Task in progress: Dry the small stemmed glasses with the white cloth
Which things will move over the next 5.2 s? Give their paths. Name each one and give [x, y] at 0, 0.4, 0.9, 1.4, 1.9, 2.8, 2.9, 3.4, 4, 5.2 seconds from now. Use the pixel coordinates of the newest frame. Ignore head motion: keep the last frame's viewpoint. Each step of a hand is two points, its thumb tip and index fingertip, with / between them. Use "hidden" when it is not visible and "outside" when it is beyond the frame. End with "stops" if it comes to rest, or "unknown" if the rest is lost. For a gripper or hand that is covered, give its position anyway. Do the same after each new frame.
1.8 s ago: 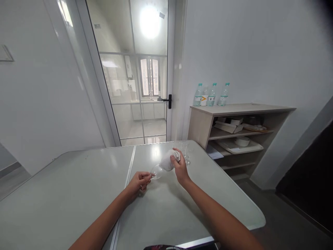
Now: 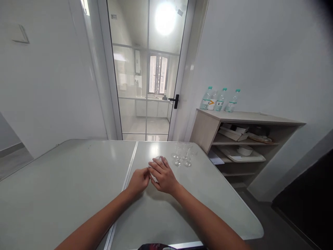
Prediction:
small clear stemmed glass: [154, 175] [158, 176] [161, 169] [153, 163] [146, 167] stops
white cloth: [157, 169] [163, 169] [164, 169] [155, 177] [152, 178] [155, 177] [155, 173] [154, 173] [156, 178] [153, 181]
left hand: [152, 174]/[150, 179] [153, 181]/[151, 183] [155, 174]/[152, 180] [153, 169]/[154, 168] [144, 163]/[147, 158] [147, 166]/[147, 159] [148, 168]/[146, 159] [148, 167]/[146, 159] [145, 166]/[148, 161] [147, 169]/[147, 160]
right hand: [152, 176]/[147, 169] [158, 166]/[155, 171] [171, 157]/[158, 158] [156, 167]/[153, 171] [155, 169]/[150, 175] [152, 172]/[153, 177] [150, 175]/[153, 175] [150, 174]/[152, 176] [152, 172]/[152, 179] [149, 176]/[151, 180]

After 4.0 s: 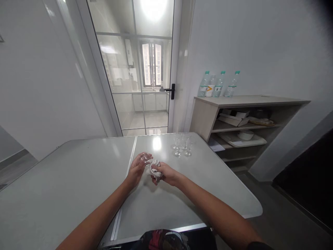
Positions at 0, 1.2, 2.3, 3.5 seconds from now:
small clear stemmed glass: [146, 162] [144, 161] [152, 171] [145, 163]
white cloth: [155, 170] [153, 173] [161, 164] [155, 171]
left hand: [143, 161]/[147, 155] [146, 163]/[146, 154] [155, 180]/[152, 164] [150, 164]/[144, 153]
right hand: [150, 165]/[152, 172] [149, 169]/[151, 172] [157, 157]/[157, 162] [158, 176]/[151, 170]

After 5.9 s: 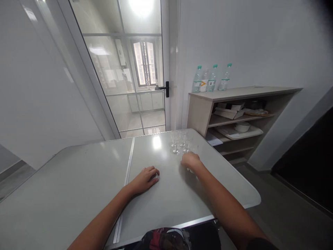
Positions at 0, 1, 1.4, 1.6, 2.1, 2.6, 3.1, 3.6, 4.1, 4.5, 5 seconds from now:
white cloth: [156, 176] [156, 177] [157, 169] [157, 169] [157, 169] [157, 168] [155, 168] stops
left hand: [158, 179]/[160, 177] [158, 179]/[160, 177] [157, 178]/[156, 179] [156, 178]/[156, 179] [157, 178]/[156, 178] [154, 169]/[153, 170] [173, 143]/[175, 139] [175, 134]/[185, 131] [176, 136]/[189, 138] [177, 141]/[192, 142] [176, 143]/[184, 145]
right hand: [185, 165]/[184, 165] [175, 166]/[174, 165] [159, 173]/[156, 172] [159, 172]/[157, 172] [159, 173]/[157, 172] [157, 172]/[156, 171] stops

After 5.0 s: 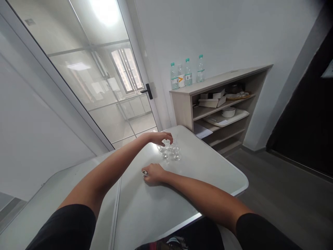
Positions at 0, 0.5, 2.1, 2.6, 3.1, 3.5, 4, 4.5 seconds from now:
small clear stemmed glass: [176, 153] [167, 153] hidden hidden hidden hidden hidden hidden
bunch of small stemmed glasses: [166, 149] [160, 150] [101, 178] [86, 195] [85, 197] stops
left hand: [163, 144]/[171, 145] [155, 145]/[160, 145] [86, 177]/[90, 175] [72, 197]/[75, 194] [73, 196]/[79, 190] [71, 198]/[82, 188] [73, 197]/[86, 182] [71, 202]/[85, 183]

